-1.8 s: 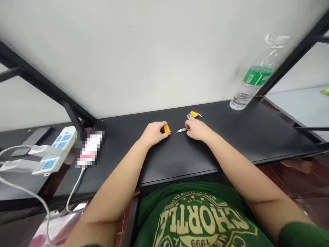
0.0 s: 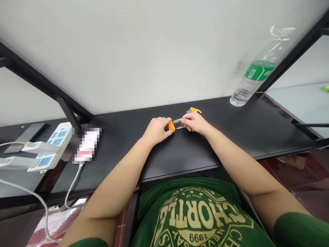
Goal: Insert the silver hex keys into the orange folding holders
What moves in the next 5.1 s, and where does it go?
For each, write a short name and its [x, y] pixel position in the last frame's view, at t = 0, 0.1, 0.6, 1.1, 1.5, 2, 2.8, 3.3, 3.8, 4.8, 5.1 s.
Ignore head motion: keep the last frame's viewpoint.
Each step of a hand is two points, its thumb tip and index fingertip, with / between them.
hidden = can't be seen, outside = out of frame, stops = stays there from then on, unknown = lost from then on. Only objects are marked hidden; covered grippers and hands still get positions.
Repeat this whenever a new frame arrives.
bunch of silver hex keys: [179, 123] [183, 117] [186, 125] [185, 125] [181, 127] [180, 128] [178, 126] [176, 129] [181, 126] [177, 125] [177, 126]
right hand: [180, 121]/[185, 125] [184, 117]/[188, 121] [192, 123]/[198, 126] [190, 124]/[194, 125] [187, 128]/[186, 126] [187, 130]/[185, 131] [184, 123]/[182, 127] [177, 130]/[176, 130] [188, 126]/[187, 128] [183, 124]/[181, 128] [181, 126]/[179, 129]

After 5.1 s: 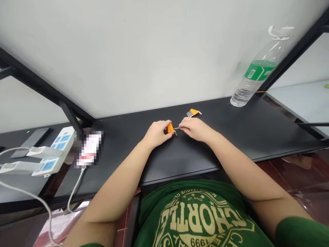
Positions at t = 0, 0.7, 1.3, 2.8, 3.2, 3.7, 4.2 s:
right hand: [181, 128]/[180, 131] [185, 129]/[184, 130] [181, 131]/[181, 132] [178, 129]/[177, 131] [190, 126]/[190, 128] [190, 131]/[190, 132] [182, 126]/[180, 129]

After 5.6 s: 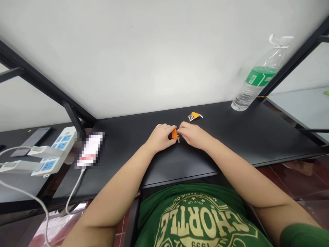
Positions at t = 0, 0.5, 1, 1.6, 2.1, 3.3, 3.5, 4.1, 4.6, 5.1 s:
orange hex key holder: [174, 134] [172, 130] [172, 131] [172, 131] [172, 132] [173, 133] [173, 132] [171, 128] [172, 130] [173, 132]
left hand: [174, 138]/[176, 132] [173, 135]/[176, 126] [173, 135]/[175, 127] [173, 136]/[176, 127] [174, 137]/[176, 128] [174, 136]/[178, 126] [174, 134]/[179, 127] [172, 133]/[173, 122] [173, 134]/[175, 124] [173, 135]/[176, 125]
right hand: [182, 133]/[179, 137] [190, 127]/[188, 128] [194, 130]/[192, 131] [187, 135]/[187, 136] [184, 129]/[180, 132] [195, 126]/[194, 126] [196, 129]/[194, 130] [193, 136]/[193, 136] [185, 129]/[183, 131] [184, 128]/[182, 130]

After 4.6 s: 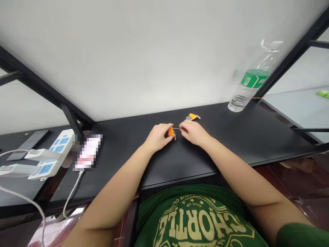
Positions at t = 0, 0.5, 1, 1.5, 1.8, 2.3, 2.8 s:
right hand: [183, 130]/[182, 132] [182, 129]/[180, 132] [180, 129]/[176, 132] [182, 132]/[178, 131] [193, 128]/[193, 129] [184, 133]/[183, 135] [183, 132]/[182, 134]

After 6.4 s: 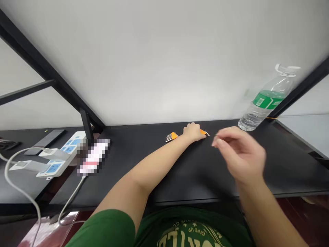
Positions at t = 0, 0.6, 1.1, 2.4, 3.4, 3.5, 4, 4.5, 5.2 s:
orange hex key holder: [203, 132] [181, 147] [176, 149] [178, 148] [178, 149] [178, 150] [182, 153] [177, 148] [174, 142]
bunch of silver hex keys: [207, 134] [185, 150] [186, 155] [184, 157] [184, 161] [183, 164] [183, 164] [182, 157] [182, 157]
left hand: [206, 137]/[199, 132] [181, 152]/[182, 143] [176, 154]/[178, 144] [179, 153]/[180, 144] [179, 154]/[180, 145] [180, 155]/[180, 145] [183, 157]/[183, 152] [178, 153]/[178, 146] [175, 146]/[178, 139]
right hand: [213, 138]/[211, 137] [190, 152]/[189, 150] [194, 153]/[193, 152] [191, 156]/[190, 156] [188, 159]/[187, 158] [187, 158]/[186, 158] [187, 153]/[185, 151] [191, 154]/[190, 155] [187, 158]/[185, 156]

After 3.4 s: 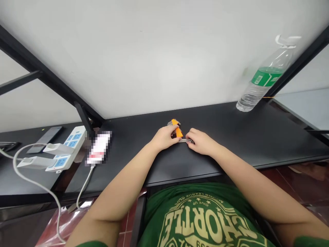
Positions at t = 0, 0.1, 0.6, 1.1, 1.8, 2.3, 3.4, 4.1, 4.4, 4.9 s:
orange hex key holder: [179, 133] [178, 134] [183, 136] [177, 133] [175, 127] [175, 127] [180, 132] [174, 131] [172, 128] [171, 129]
bunch of silver hex keys: [186, 140] [185, 142] [185, 142] [183, 139] [183, 140] [183, 141] [183, 141] [183, 141] [182, 139] [179, 144]
left hand: [180, 139]/[180, 130] [180, 139]/[180, 130] [184, 141]/[183, 136] [178, 138]/[178, 132] [176, 132]/[177, 125] [176, 132]/[177, 123] [179, 136]/[182, 127] [173, 134]/[176, 125] [172, 132]/[174, 122] [171, 132]/[172, 123]
right hand: [188, 142]/[188, 142] [188, 142]/[186, 142] [187, 137]/[185, 135] [191, 137]/[190, 139] [187, 142]/[185, 140] [188, 138]/[187, 137] [184, 132]/[184, 134] [192, 135]/[194, 137] [183, 143]/[185, 137] [184, 145]/[182, 144]

